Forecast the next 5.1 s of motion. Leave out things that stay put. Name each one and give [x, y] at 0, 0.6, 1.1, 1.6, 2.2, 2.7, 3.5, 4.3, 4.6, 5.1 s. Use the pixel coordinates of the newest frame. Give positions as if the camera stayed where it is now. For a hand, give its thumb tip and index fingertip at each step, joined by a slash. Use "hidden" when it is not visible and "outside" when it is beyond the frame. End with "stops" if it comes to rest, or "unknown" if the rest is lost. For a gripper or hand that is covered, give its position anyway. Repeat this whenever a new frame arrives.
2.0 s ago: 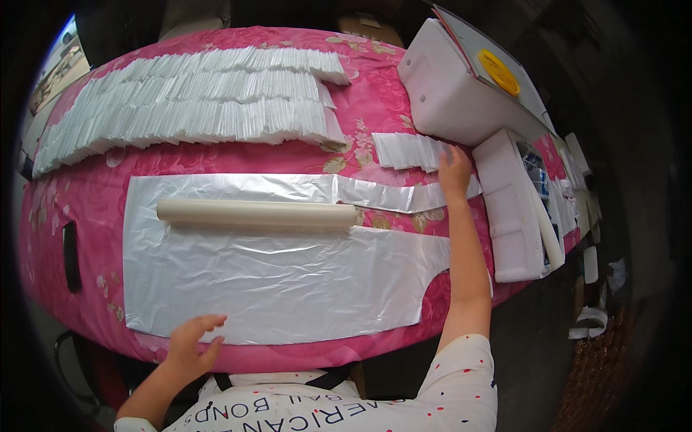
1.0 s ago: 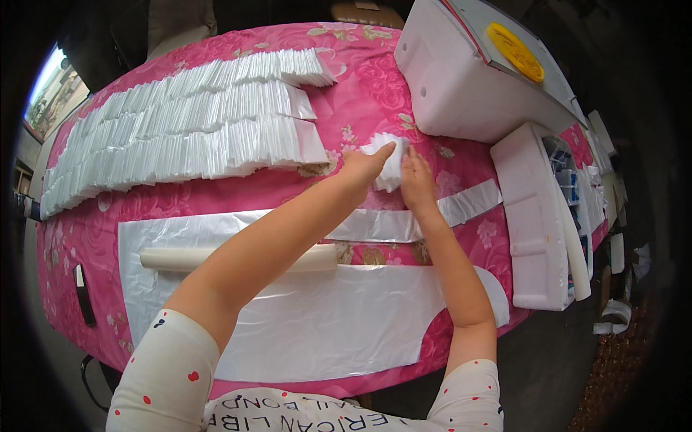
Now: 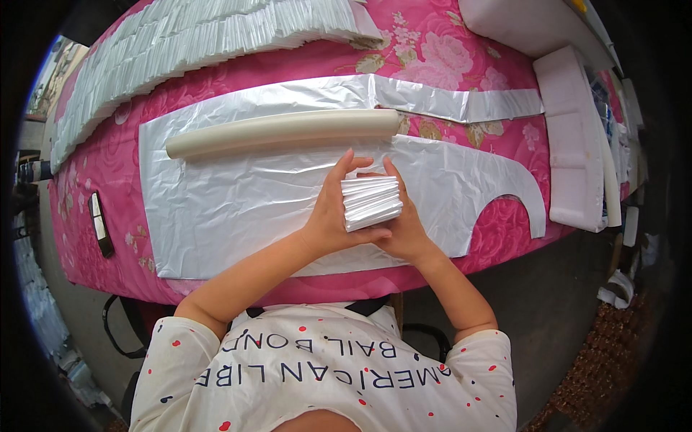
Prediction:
small bundle of folded white plastic aprons: [371, 202] [336, 289] [305, 233] [311, 233] outside outside stops
left hand: [387, 238]/[350, 150] [317, 297]/[358, 237] [304, 252]/[293, 194] [315, 263]/[298, 182] [295, 88]/[286, 21] [273, 96]/[266, 38] [284, 104]/[281, 55] [280, 118]/[279, 69] [277, 120]/[274, 72] [292, 182]/[298, 141]
right hand: [355, 229]/[383, 160] [348, 301]/[304, 275] [331, 281]/[335, 185] [332, 245]/[328, 219] outside [375, 20]/outside [368, 64]/[383, 24] [351, 54]/[369, 13] [355, 55]/[374, 13] [340, 119]/[340, 88]

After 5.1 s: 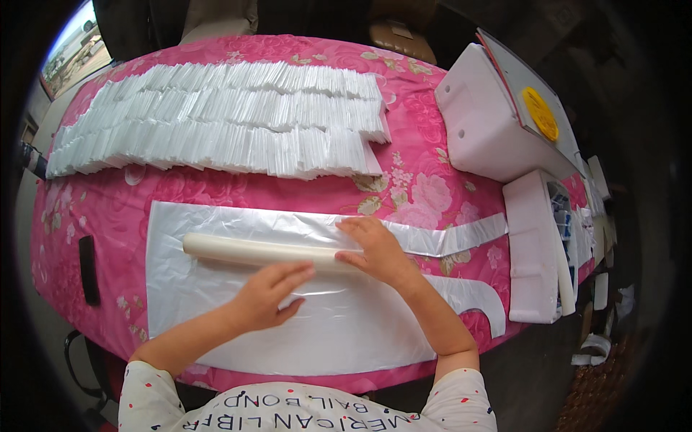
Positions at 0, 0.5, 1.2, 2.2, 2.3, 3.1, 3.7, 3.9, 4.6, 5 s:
cream-colored roller tube: [281, 256] [296, 319] [334, 330] stops
thin white plastic apron: [319, 297] [319, 297] [343, 282] [289, 284] [284, 278] [281, 288] [282, 290] [282, 289] [270, 303] [270, 303]
left hand: [298, 301]/[311, 273] [308, 361]/[299, 321] [348, 364]/[354, 333] [174, 291]/[175, 284] [161, 275]/[156, 264] [152, 231]/[150, 228] [150, 231]/[148, 230] [149, 231]/[148, 231] [182, 263]/[172, 243] [320, 324]/[320, 294]
right hand: [341, 252]/[343, 223] [327, 362]/[325, 339] [497, 308]/[501, 300] [382, 343]/[388, 327] [421, 289]/[427, 276] [423, 244]/[430, 223] [454, 255]/[455, 234] [478, 244]/[481, 225] [408, 320]/[421, 302] [327, 397]/[357, 364]

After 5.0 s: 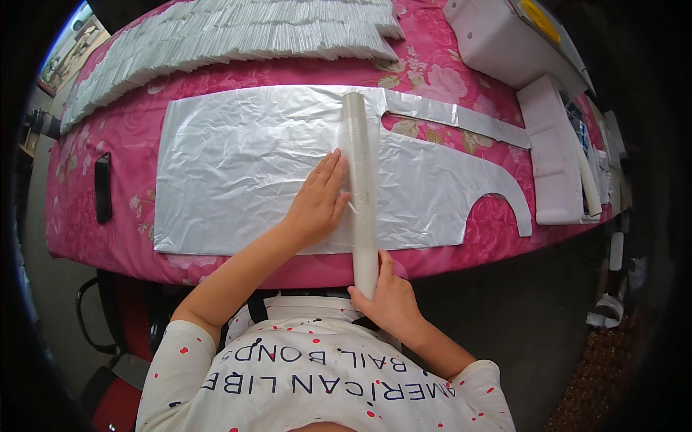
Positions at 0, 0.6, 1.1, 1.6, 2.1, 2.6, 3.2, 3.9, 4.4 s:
cream-colored roller tube: [362, 197] [367, 202] [367, 202] [367, 202] [367, 202] [345, 201] [204, 195] [202, 178] [266, 202]
thin white plastic apron: [287, 171] [287, 171] [294, 168] [284, 174] [269, 172] [267, 174] [198, 172] [213, 150] [274, 180]
left hand: [344, 196]/[345, 159] [350, 210]/[352, 171] [348, 211]/[350, 172] [347, 212]/[351, 174] [329, 177]/[331, 146] [321, 102]/[312, 94] [192, 270]/[168, 247] [198, 280]/[235, 244] [243, 258]/[261, 265]
right hand: [351, 291]/[384, 250] [373, 175]/[380, 190] [472, 100]/[465, 94] [271, 131]/[266, 126] [309, 199]/[300, 167] [331, 225]/[321, 183] [191, 213]/[180, 192] [177, 148]/[190, 130] [248, 177]/[259, 167]

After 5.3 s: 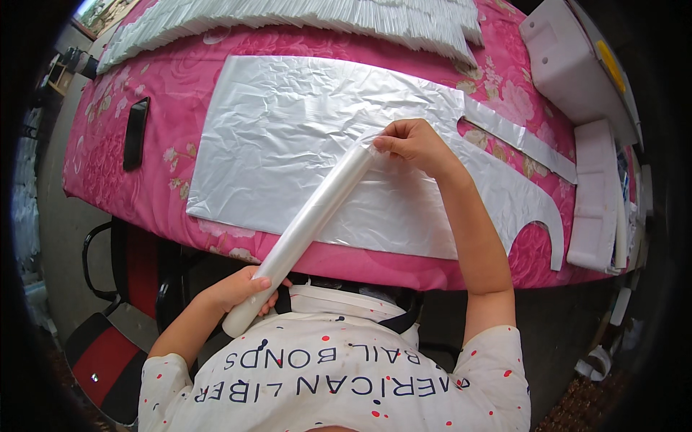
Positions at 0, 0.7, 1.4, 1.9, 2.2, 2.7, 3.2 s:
cream-colored roller tube: [307, 230] [283, 269] [351, 187] [352, 193] [411, 169] [396, 191] [410, 101]
thin white plastic apron: [323, 207] [415, 158] [391, 153] [385, 152] [382, 162] [384, 163] [378, 168]
left hand: [268, 282]/[288, 286] [243, 315]/[259, 308] [344, 250]/[367, 217] [354, 289]/[375, 240] [356, 289]/[377, 241] [367, 279]/[380, 227] [367, 285]/[385, 241]
right hand: [375, 142]/[378, 144] [478, 100]/[475, 103] [431, 90]/[431, 91] [374, 193]/[376, 156] [430, 195]/[434, 166] [420, 209]/[419, 179] [422, 117]/[419, 90]

